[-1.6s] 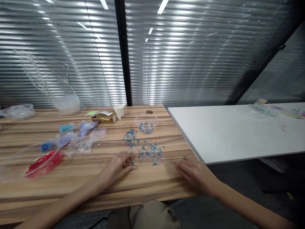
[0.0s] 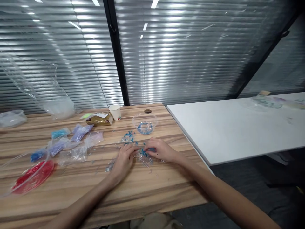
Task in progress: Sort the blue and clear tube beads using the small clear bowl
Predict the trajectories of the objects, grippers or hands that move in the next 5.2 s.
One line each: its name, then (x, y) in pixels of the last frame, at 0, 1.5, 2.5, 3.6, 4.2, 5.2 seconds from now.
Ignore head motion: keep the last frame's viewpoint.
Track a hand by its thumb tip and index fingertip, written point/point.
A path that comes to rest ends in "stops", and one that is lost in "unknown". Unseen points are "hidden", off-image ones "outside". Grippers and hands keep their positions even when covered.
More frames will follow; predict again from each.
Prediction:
left hand: (136, 151)/(141, 151) (138, 151)/(143, 149) (136, 157)/(139, 151) (137, 151)/(142, 156) (137, 152)/(140, 156) (138, 144)/(135, 147)
right hand: (146, 152)/(144, 152) (143, 154)/(138, 151) (144, 154)/(141, 152) (142, 153)/(140, 154) (142, 153)/(139, 154) (148, 137)/(148, 138)

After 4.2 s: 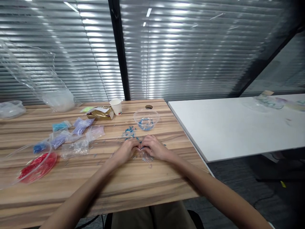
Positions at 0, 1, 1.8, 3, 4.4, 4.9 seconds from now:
blue tube bead: hidden (149, 133) (149, 133) (145, 138) (142, 141) (142, 141)
left hand: (138, 147)/(141, 151) (139, 141)/(136, 143) (140, 142)/(136, 143) (140, 141)/(136, 143) (141, 141)/(137, 144) (142, 142)/(138, 144)
right hand: (142, 148)/(140, 150) (149, 134)/(149, 135) (149, 135)/(150, 136) (144, 138)/(145, 140) (142, 142)/(143, 144) (143, 142)/(143, 144)

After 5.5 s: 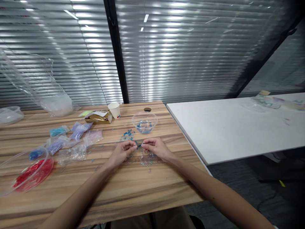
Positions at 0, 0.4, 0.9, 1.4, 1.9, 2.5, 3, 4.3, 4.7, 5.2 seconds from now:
blue tube bead: (141, 146) (140, 147) (143, 186) stops
left hand: (139, 147)/(136, 149) (140, 148)/(137, 150) (139, 149)/(137, 150) (139, 148)/(137, 150) (139, 148)/(137, 150) (139, 149)/(138, 151) (140, 150)/(139, 152) (141, 152)/(141, 154) stops

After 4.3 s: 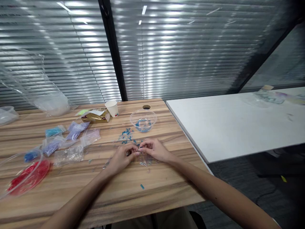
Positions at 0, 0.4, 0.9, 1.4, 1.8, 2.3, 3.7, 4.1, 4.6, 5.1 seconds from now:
left hand: (140, 152)/(140, 153) (140, 152)/(139, 154) (140, 153)/(140, 154) (140, 153)/(140, 155) (140, 152)/(140, 154) (138, 150)/(138, 152) (139, 154)/(141, 156) (137, 154)/(140, 156) (136, 153)/(138, 157) (133, 150)/(135, 155)
right hand: (139, 150)/(138, 151) (139, 150)/(138, 151) (138, 151)/(138, 152) (138, 151)/(138, 152) (138, 150)/(138, 152) (139, 149)/(138, 150) (140, 153)/(139, 156) (141, 152)/(140, 156) (143, 154)/(141, 158) (142, 152)/(139, 155)

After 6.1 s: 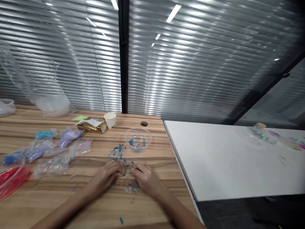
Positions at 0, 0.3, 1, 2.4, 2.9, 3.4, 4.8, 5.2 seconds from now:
left hand: (118, 170)/(119, 177) (119, 171)/(119, 177) (122, 175)/(121, 177) (127, 177)/(128, 178) (127, 178)/(128, 179) (126, 175)/(126, 175) (125, 176)/(127, 178) (125, 176)/(126, 178)
right hand: (133, 174)/(130, 176) (133, 172)/(130, 174) (137, 164)/(135, 165) (132, 174)/(129, 175) (132, 179)/(129, 181) (133, 173)/(132, 175) (131, 175)/(128, 177) (131, 175)/(128, 178)

